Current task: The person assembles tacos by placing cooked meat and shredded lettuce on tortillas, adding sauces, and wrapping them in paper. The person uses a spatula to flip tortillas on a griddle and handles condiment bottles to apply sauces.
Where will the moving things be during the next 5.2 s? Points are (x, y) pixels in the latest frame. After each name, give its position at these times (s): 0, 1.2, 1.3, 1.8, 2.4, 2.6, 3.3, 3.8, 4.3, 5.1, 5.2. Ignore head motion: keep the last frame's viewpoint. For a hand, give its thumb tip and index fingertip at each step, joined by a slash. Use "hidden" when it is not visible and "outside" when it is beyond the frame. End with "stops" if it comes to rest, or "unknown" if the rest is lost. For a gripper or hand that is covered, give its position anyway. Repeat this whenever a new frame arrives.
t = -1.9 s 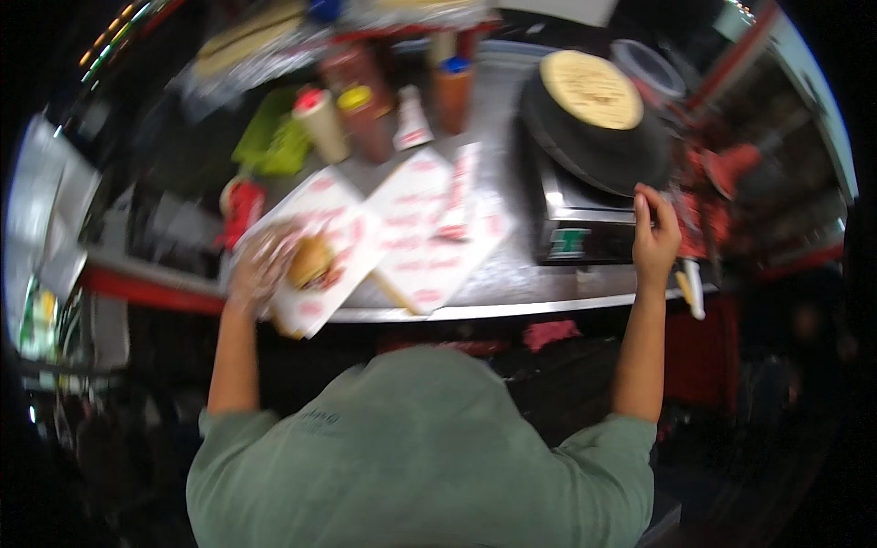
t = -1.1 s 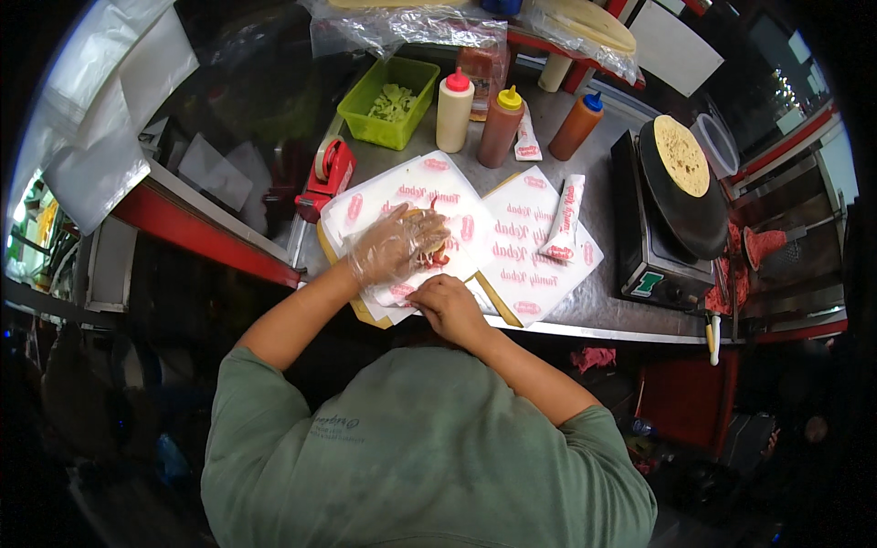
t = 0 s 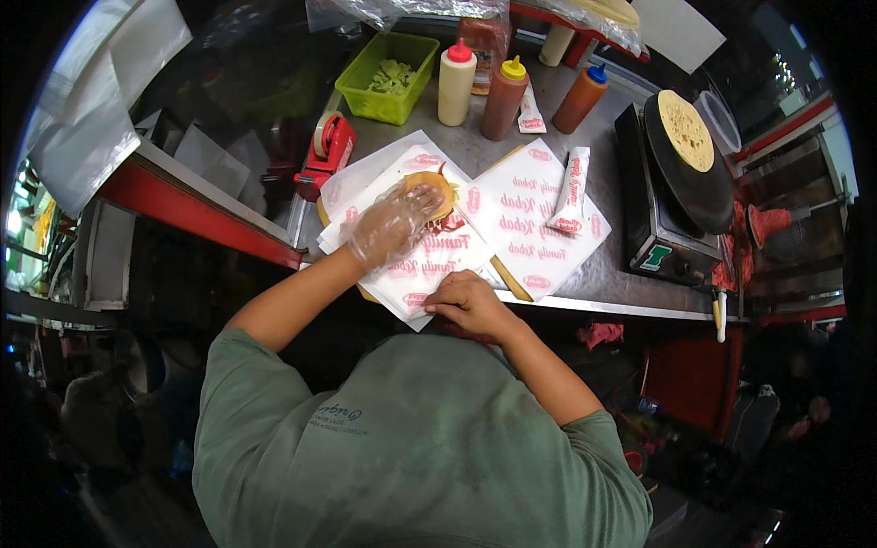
printed burger wrapping paper: (415, 236) (406, 233) (408, 236) (410, 234) (414, 227) (414, 227) (414, 227) (415, 224) (416, 227) (429, 223) (429, 223)
left hand: (424, 229)/(437, 199) (425, 214)/(438, 198) (424, 214)/(437, 198) (411, 320)/(415, 286) (365, 293)/(381, 261) (363, 286)/(385, 264) (360, 293)/(389, 282) (372, 296)/(392, 286) (385, 318)/(390, 298) (467, 295)/(464, 285) (444, 293)/(441, 285)
right hand: (433, 306)/(429, 303) (435, 300)/(425, 286) (436, 296)/(426, 286) (477, 255)/(482, 235) (502, 259)/(498, 237) (501, 267)/(507, 236) (509, 268)/(515, 242) (466, 278)/(472, 243) (690, 214)/(692, 199) (717, 258)/(722, 263) (725, 261)/(732, 270)

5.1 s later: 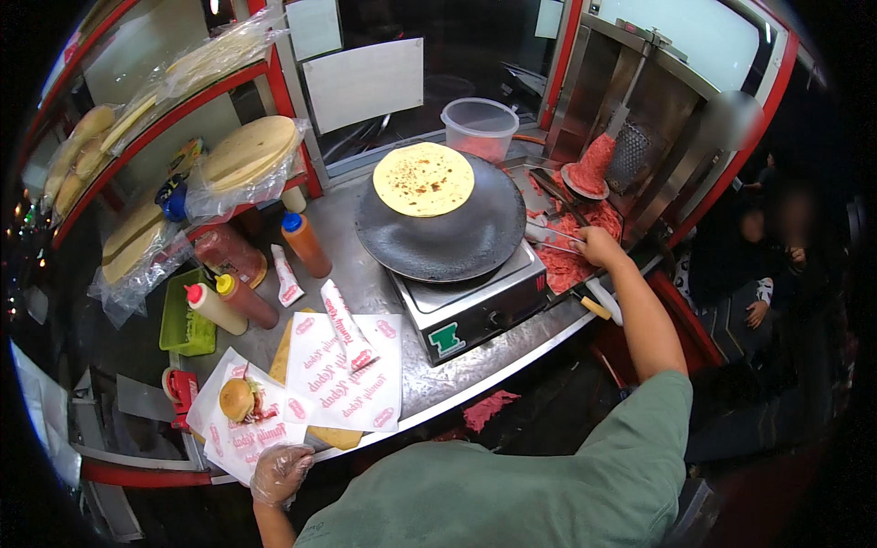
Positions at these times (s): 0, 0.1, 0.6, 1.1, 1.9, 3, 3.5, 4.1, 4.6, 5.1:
toasted tortilla: (423, 179) (423, 179) (422, 179) (456, 203) (456, 203) (447, 199) (444, 204) (457, 192) (420, 211) (422, 188)
metal tongs: (555, 238) (560, 237) (491, 203) (522, 151) (482, 168) (472, 201) (514, 163) (509, 173) (508, 162) (492, 124)
left hand: (312, 462)/(308, 455) (301, 466)/(297, 460) (286, 468)/(283, 463) (325, 470)/(321, 464) (351, 466)/(351, 459) (403, 448)/(405, 440) (421, 443)/(419, 436) (400, 452)/(395, 446) (418, 448)/(413, 441) (425, 451)/(420, 445)
right hand: (572, 245)/(583, 243) (581, 241)/(596, 241) (512, 194)/(524, 214) (529, 172)/(536, 169) (497, 187)/(504, 178) (490, 208)/(492, 195) (526, 161)/(535, 173) (521, 170)/(533, 182) (516, 161)/(516, 166) (516, 127)/(513, 134)

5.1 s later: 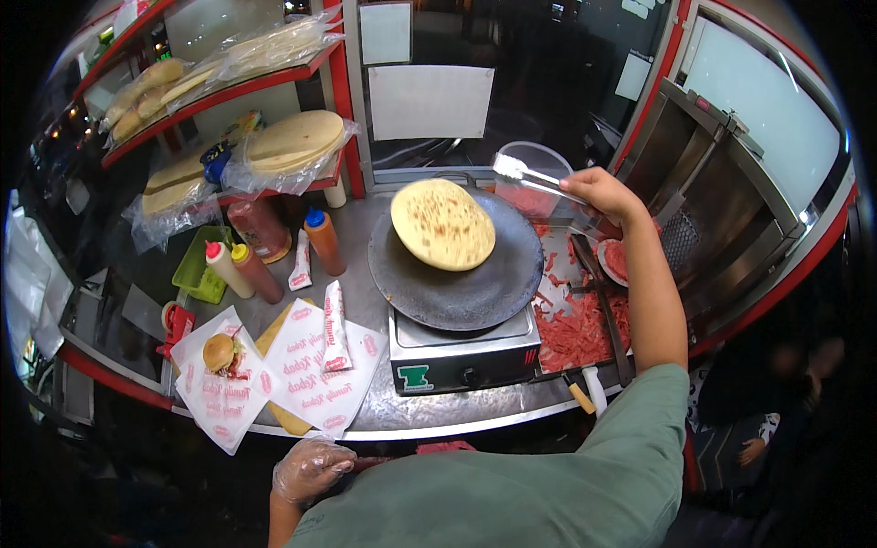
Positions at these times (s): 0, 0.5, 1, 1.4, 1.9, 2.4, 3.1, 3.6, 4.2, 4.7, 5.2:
toasted tortilla: (443, 225) (481, 174) (432, 221) (451, 249) (451, 249) (448, 245) (443, 247) (443, 247) (452, 237) (446, 240) (442, 238)
metal tongs: (532, 178) (504, 160) (519, 221) (523, 223) (516, 247) (469, 244) (516, 250) (537, 202) (505, 240) (487, 244) (469, 247)
left hand: (352, 466)/(351, 459) (354, 456)/(356, 449) (351, 459)/(351, 452) (364, 470)/(364, 463) (359, 464)/(364, 455) (354, 464)/(360, 458) (364, 465)/(370, 457) (362, 457)/(365, 452) (355, 458)/(357, 451) (365, 460)/(369, 452) (357, 461)/(360, 452)
right hand: (558, 187)/(555, 193) (526, 169)/(528, 163) (533, 220)/(543, 238) (540, 248)/(544, 231) (525, 265)/(534, 252) (484, 263)/(491, 251) (519, 263)/(526, 250) (547, 231)/(549, 235) (526, 260)/(530, 240) (500, 285)/(506, 268) (487, 275)/(494, 261)

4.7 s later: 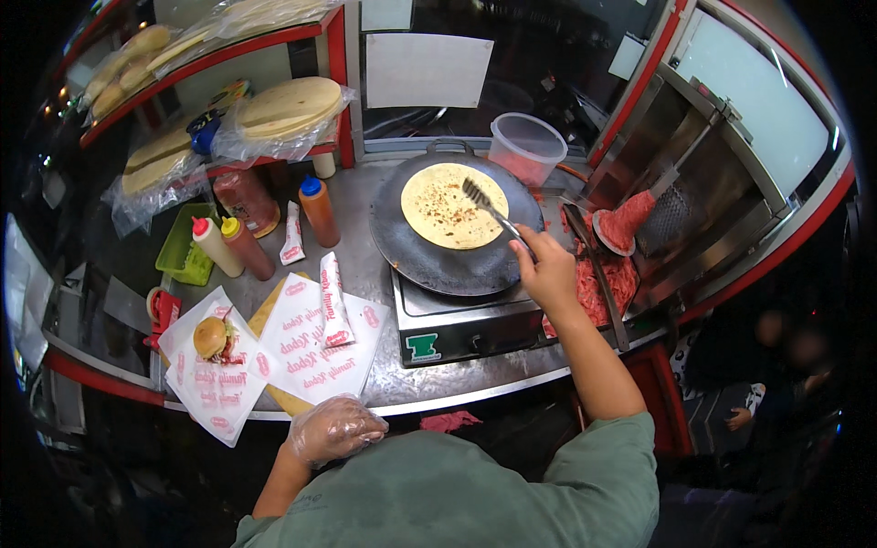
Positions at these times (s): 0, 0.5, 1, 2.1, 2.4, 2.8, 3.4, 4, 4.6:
printed burger wrapping paper: (219, 370) (219, 370) (219, 370) (219, 370) (219, 370) (219, 370) (211, 369) (256, 333) (235, 348)
toasted tortilla: (455, 205) (452, 204) (456, 205) (462, 181) (461, 166) stops
metal tongs: (493, 211) (475, 213) (525, 208) (507, 183) (581, 225) hidden hidden hidden hidden
left hand: (378, 437)/(381, 428) (369, 439)/(372, 430) (365, 432)/(364, 425) (367, 416)/(370, 404) (311, 440)/(311, 432) (207, 402)/(208, 395) (197, 420)/(192, 411) (253, 326)/(240, 303) (251, 368)/(238, 334)
right hand: (507, 251)/(512, 235) (494, 241)/(499, 228) (543, 212)/(551, 231) (529, 196)/(531, 200) (584, 232)/(585, 233) (446, 299)/(448, 285) (239, 394)/(233, 389) (256, 300)/(258, 294) (243, 302)/(248, 287)

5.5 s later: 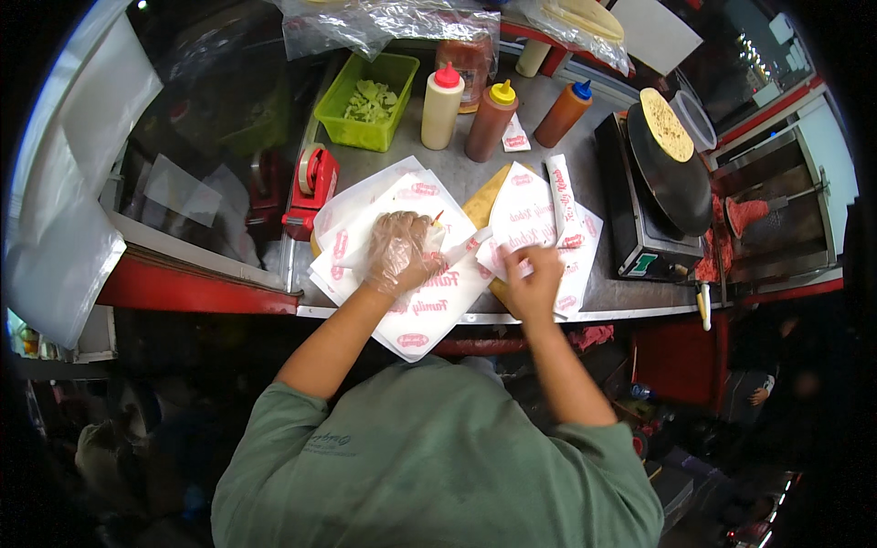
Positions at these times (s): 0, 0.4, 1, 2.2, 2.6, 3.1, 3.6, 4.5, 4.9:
printed burger wrapping paper: (408, 237) (403, 226) (401, 230) (420, 235) (423, 238) (407, 248) (423, 241) stops
left hand: (441, 259)/(426, 222) (429, 247)/(423, 216) (370, 240)/(331, 223) (427, 246)/(423, 219) (426, 249)/(415, 216) (398, 245)/(384, 217) (421, 243)/(396, 225) stops
right hand: (496, 253)/(508, 262) (416, 254)/(427, 246) (410, 276)/(396, 246) (459, 205)/(470, 204) (458, 185)/(470, 183) (417, 269)/(413, 250) (449, 230)/(431, 213) (300, 263)/(301, 271) (434, 241)/(451, 248)

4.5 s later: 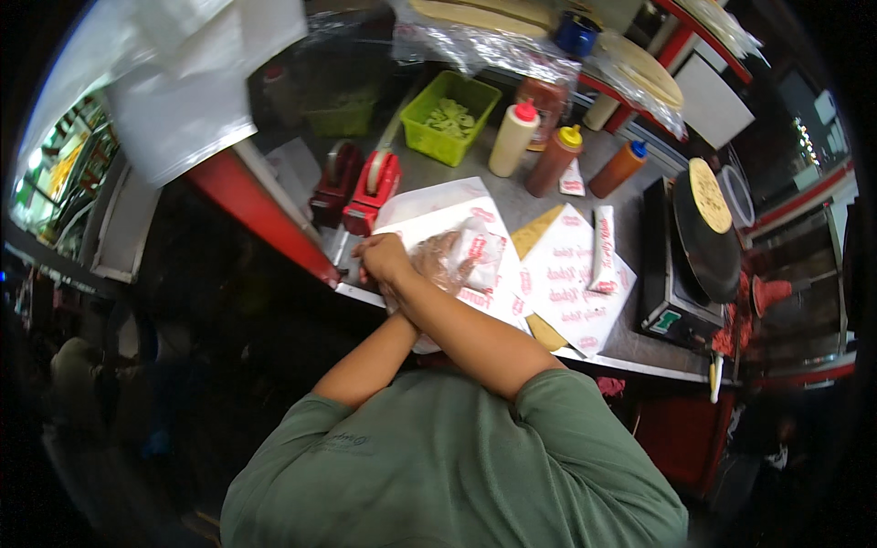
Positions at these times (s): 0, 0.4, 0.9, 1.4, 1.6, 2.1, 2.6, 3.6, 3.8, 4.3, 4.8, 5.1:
printed burger wrapping paper: (476, 258) (480, 259) (503, 264) (539, 254) (518, 264) (581, 216) (539, 154) (582, 164) stops
toasted tortilla: (710, 196) (710, 196) (710, 196) (710, 196) (710, 196) (710, 196) (710, 196) (708, 234) (730, 206) (704, 220) stops
metal tongs: hidden hidden hidden hidden hidden hidden (713, 300) (733, 258) (749, 220) (748, 284) hidden hidden
long paper-wrapped kebab roll: (603, 249) (603, 249) (603, 249) (602, 239) (592, 215) (571, 175) stops
left hand: (472, 257)/(456, 234) (473, 259)/(456, 236) (497, 244)/(490, 251) (518, 234)/(529, 247) (496, 246)/(509, 255) (571, 195)/(570, 199) (532, 142)/(516, 140) (549, 339)/(543, 307) (550, 340)/(546, 306) (542, 289)/(534, 260) (529, 265)/(518, 261) (518, 338)/(499, 317)
right hand: (354, 245)/(353, 253) (484, 260)/(497, 271) (505, 262)/(522, 280) (586, 264)/(607, 238) (580, 240)/(594, 211) (615, 259)/(612, 252) (714, 322)/(721, 315) (741, 268)/(733, 280) (755, 244)/(755, 244) (759, 307)/(750, 319) (706, 291)/(711, 281) (573, 251)/(597, 231)

